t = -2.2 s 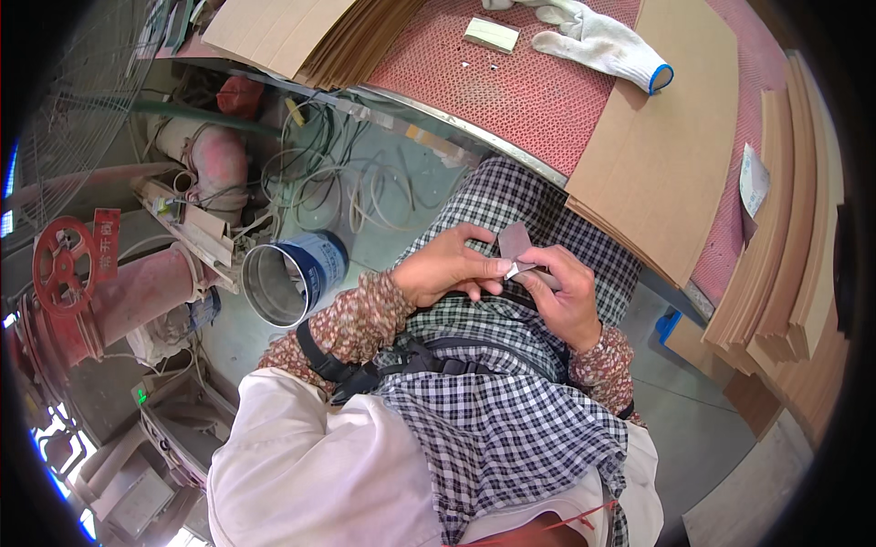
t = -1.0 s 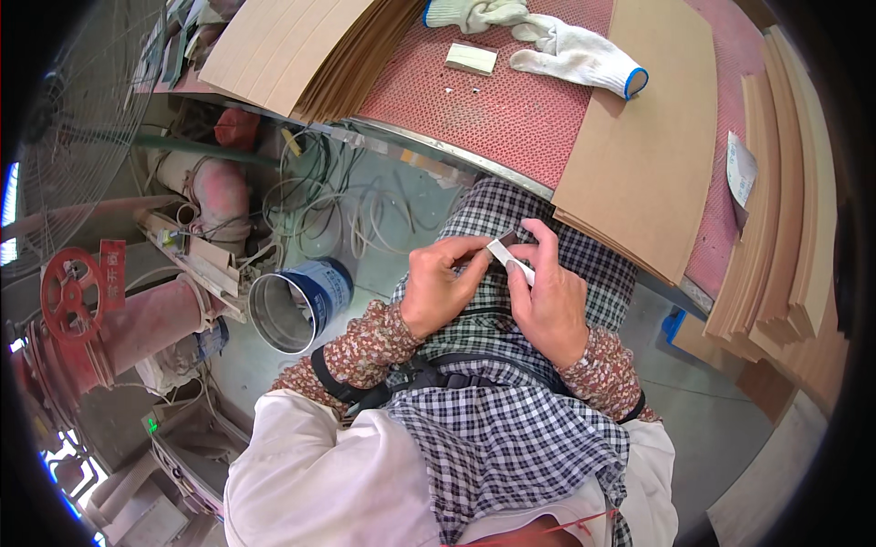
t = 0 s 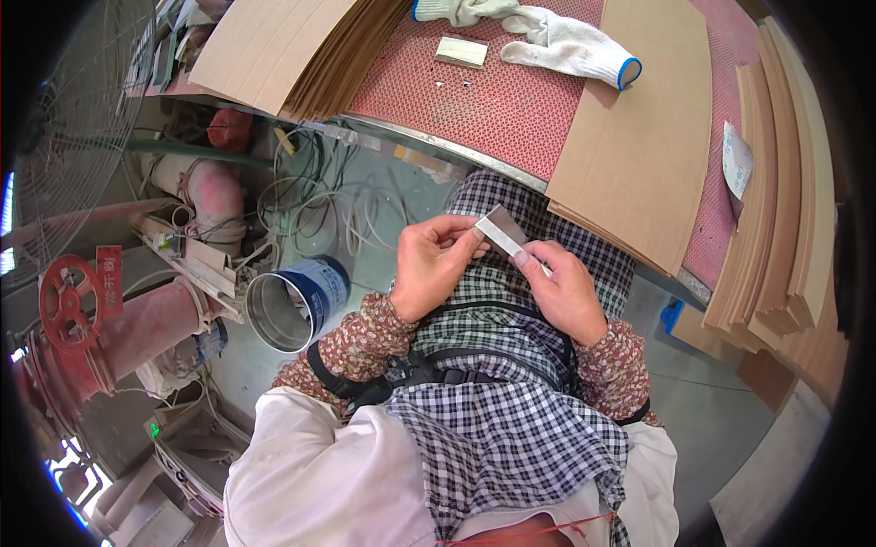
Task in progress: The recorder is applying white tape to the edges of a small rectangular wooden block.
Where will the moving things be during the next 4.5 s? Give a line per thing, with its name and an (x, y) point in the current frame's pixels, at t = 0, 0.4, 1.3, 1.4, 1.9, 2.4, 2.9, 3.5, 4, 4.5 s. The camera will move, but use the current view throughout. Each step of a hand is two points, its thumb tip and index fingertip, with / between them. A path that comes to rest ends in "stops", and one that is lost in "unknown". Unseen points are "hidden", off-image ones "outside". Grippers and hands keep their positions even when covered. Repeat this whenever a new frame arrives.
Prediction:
small brown block with white taped edge: (502, 231) (505, 228) (507, 231) (506, 232) (509, 234) (507, 240) (505, 243) (502, 248) stops
roll of white tape: (543, 268) (550, 268) (556, 273) (557, 277) (556, 275) (556, 276) (551, 277) (548, 286) (547, 289) (541, 293)
left hand: (479, 230)/(481, 224) (481, 225)/(485, 219) (480, 225)/(484, 220) (481, 226)/(484, 220) (479, 229)/(485, 223) (477, 239)/(490, 229) (477, 238)/(487, 234) (479, 233)/(491, 245) (487, 241)/(496, 241) (490, 247)/(500, 243)
right hand: (522, 257)/(520, 255) (527, 256)/(527, 259) (532, 265)/(531, 264) (533, 266)/(531, 264) (531, 266)/(529, 265) (531, 270)/(526, 264) (528, 272)/(524, 267) (522, 280)/(519, 273) (523, 280)/(521, 274) (516, 288)/(513, 281)

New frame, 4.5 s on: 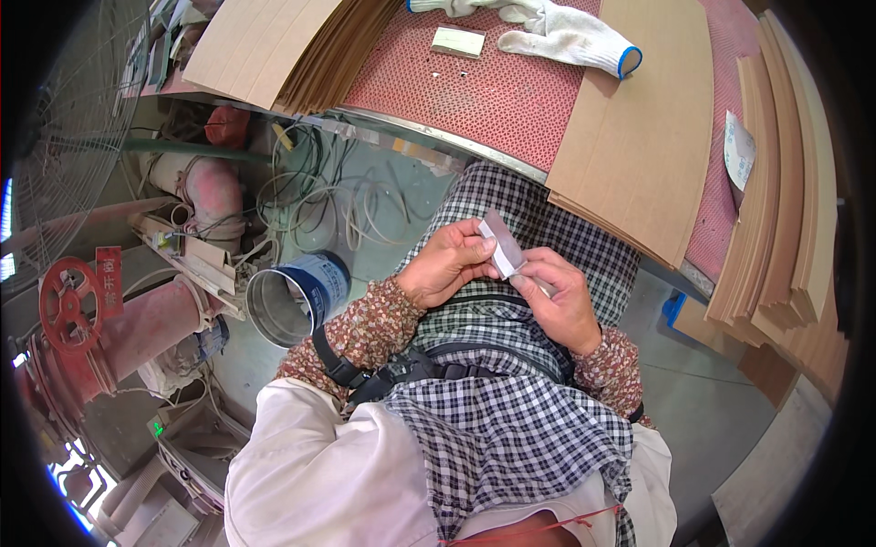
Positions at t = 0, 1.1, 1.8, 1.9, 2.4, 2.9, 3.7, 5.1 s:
roll of white tape: (542, 286) (537, 282) (520, 269) (519, 269) (514, 266) (517, 272) (521, 276) (524, 280)
left hand: (491, 239)/(500, 235) (495, 238)/(502, 227) (484, 269)/(490, 245) (484, 266)/(489, 244) (487, 255)/(490, 239) (492, 259)/(494, 243) (482, 252)/(497, 232) (487, 260)/(501, 240)
right hand: (517, 281)/(514, 274) (511, 278)/(511, 269) (496, 263)/(500, 258) (498, 263)/(501, 257) (506, 250)/(500, 254) (512, 262)/(507, 268) (514, 259)/(509, 270) (515, 267)/(513, 277)

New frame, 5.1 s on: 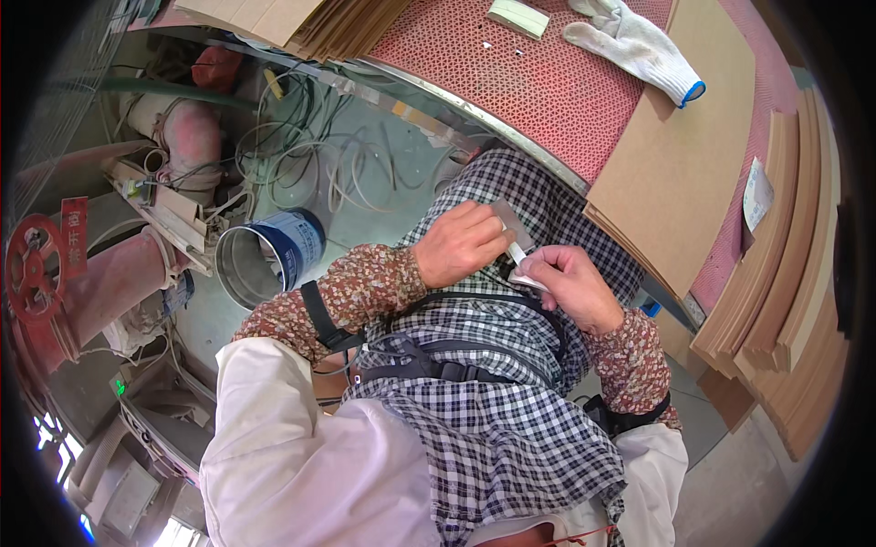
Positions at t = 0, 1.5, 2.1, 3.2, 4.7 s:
roll of white tape: (528, 280) (521, 258) (512, 255) (539, 261) hidden
left hand: (493, 253)/(512, 234) (498, 241)/(518, 223) (491, 232)/(499, 211) (483, 209)/(497, 209) (483, 207)/(499, 212)
right hand: (522, 265)/(516, 275) (521, 248)/(515, 250) (509, 240)/(500, 234) (535, 259)/(525, 253) (523, 253)/(522, 262)

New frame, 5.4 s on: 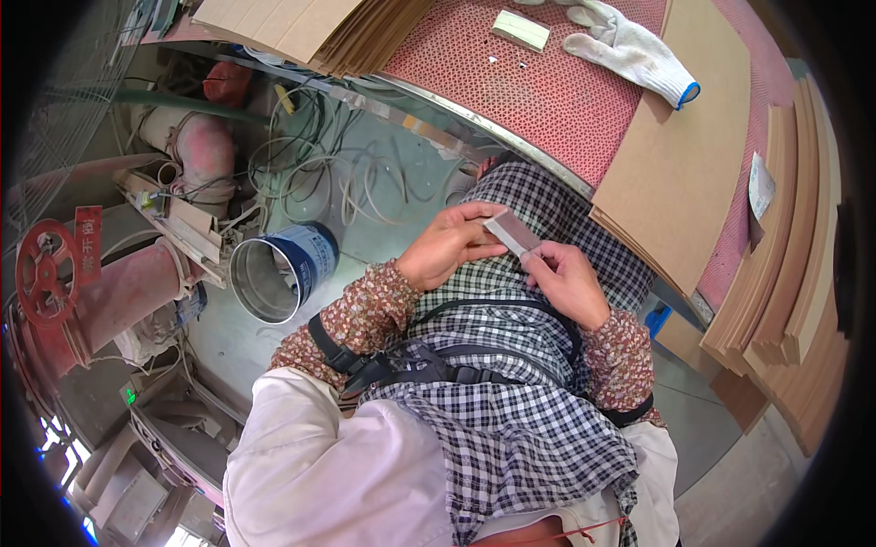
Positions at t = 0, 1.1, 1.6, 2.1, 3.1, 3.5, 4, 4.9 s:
left hand: (489, 229)/(506, 210) (496, 217)/(504, 224) (508, 226)/(514, 220) (504, 220)/(516, 232) (497, 244)/(510, 222) (495, 237)/(503, 226) (501, 223)/(514, 227) (495, 222)/(514, 227)
right hand: (525, 259)/(526, 267) (524, 261)/(525, 267) (527, 261)/(526, 261) (530, 267)/(532, 262) (510, 254)/(505, 240) (518, 251)/(518, 243) (537, 255)/(535, 252) (538, 255)/(534, 249)

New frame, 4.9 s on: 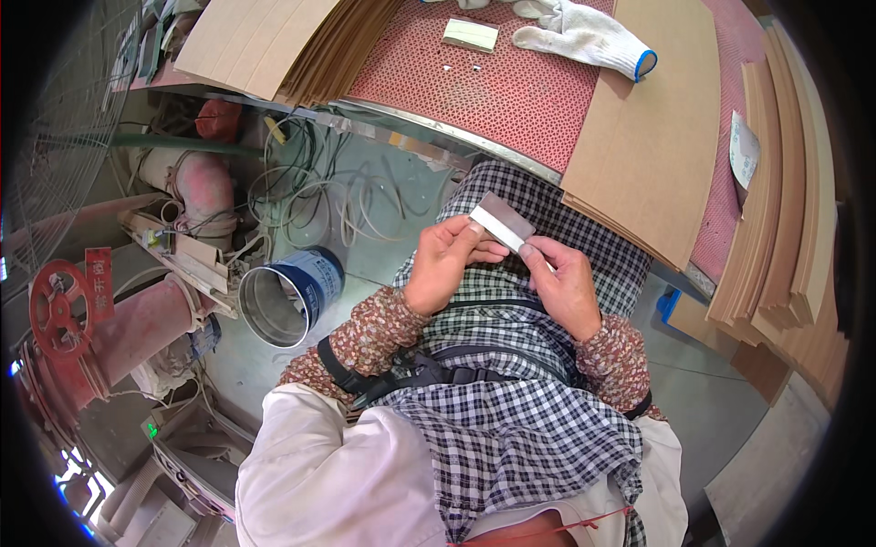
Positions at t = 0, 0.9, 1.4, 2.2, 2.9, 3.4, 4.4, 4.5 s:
small brown block with white taped edge: (501, 222) (495, 230) (497, 231) (498, 248) (493, 233) (485, 228) stops
roll of white tape: (547, 265) (543, 269) (542, 271) (527, 241) (517, 247) (511, 251) hidden hidden
left hand: (477, 224)/(497, 226) (502, 239)/(505, 228) (470, 211)/(493, 223) (483, 223)/(503, 237) (485, 246)/(485, 232) (471, 234)/(475, 232) (453, 223)/(471, 225) (452, 223)/(472, 226)
right hand: (524, 250)/(521, 246) (519, 254)/(513, 257) (517, 257)/(511, 255) (503, 268)/(503, 258) (495, 239)/(495, 236) (499, 251)/(504, 233) (513, 244)/(507, 239) (513, 247)/(504, 244)

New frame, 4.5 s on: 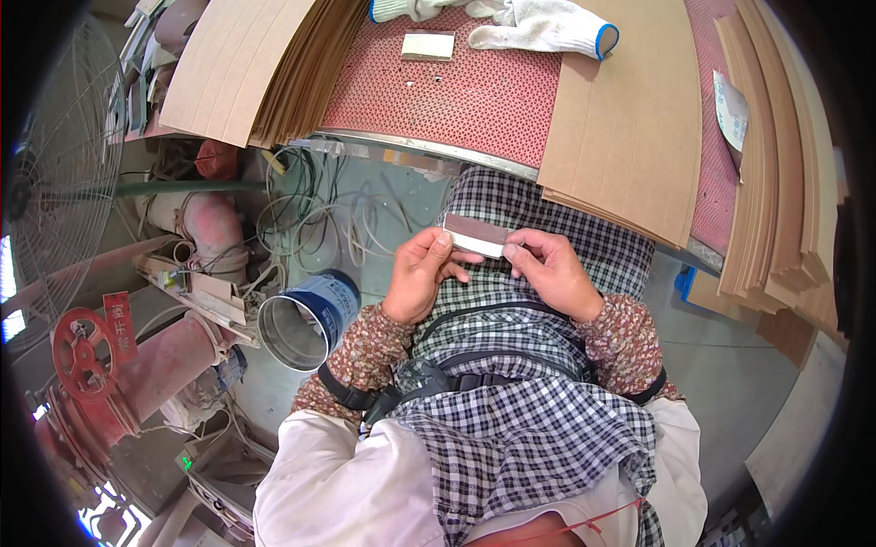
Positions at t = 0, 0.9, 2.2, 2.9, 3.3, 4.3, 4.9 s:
roll of white tape: hidden (502, 232) (525, 250) (506, 234) (507, 237) (525, 241) (521, 240)
left hand: (444, 234)/(466, 234) (472, 260)/(475, 237) (444, 235)/(466, 234) (466, 245)/(485, 247) (482, 258)/(474, 240) (455, 252)/(461, 250) (447, 253)/(458, 248)
right hand: (508, 249)/(499, 247) (480, 253)/(480, 256) (503, 243)/(504, 233) (499, 259)/(492, 262) (501, 250)/(494, 254) (494, 259)/(496, 253) (507, 251)/(513, 252)

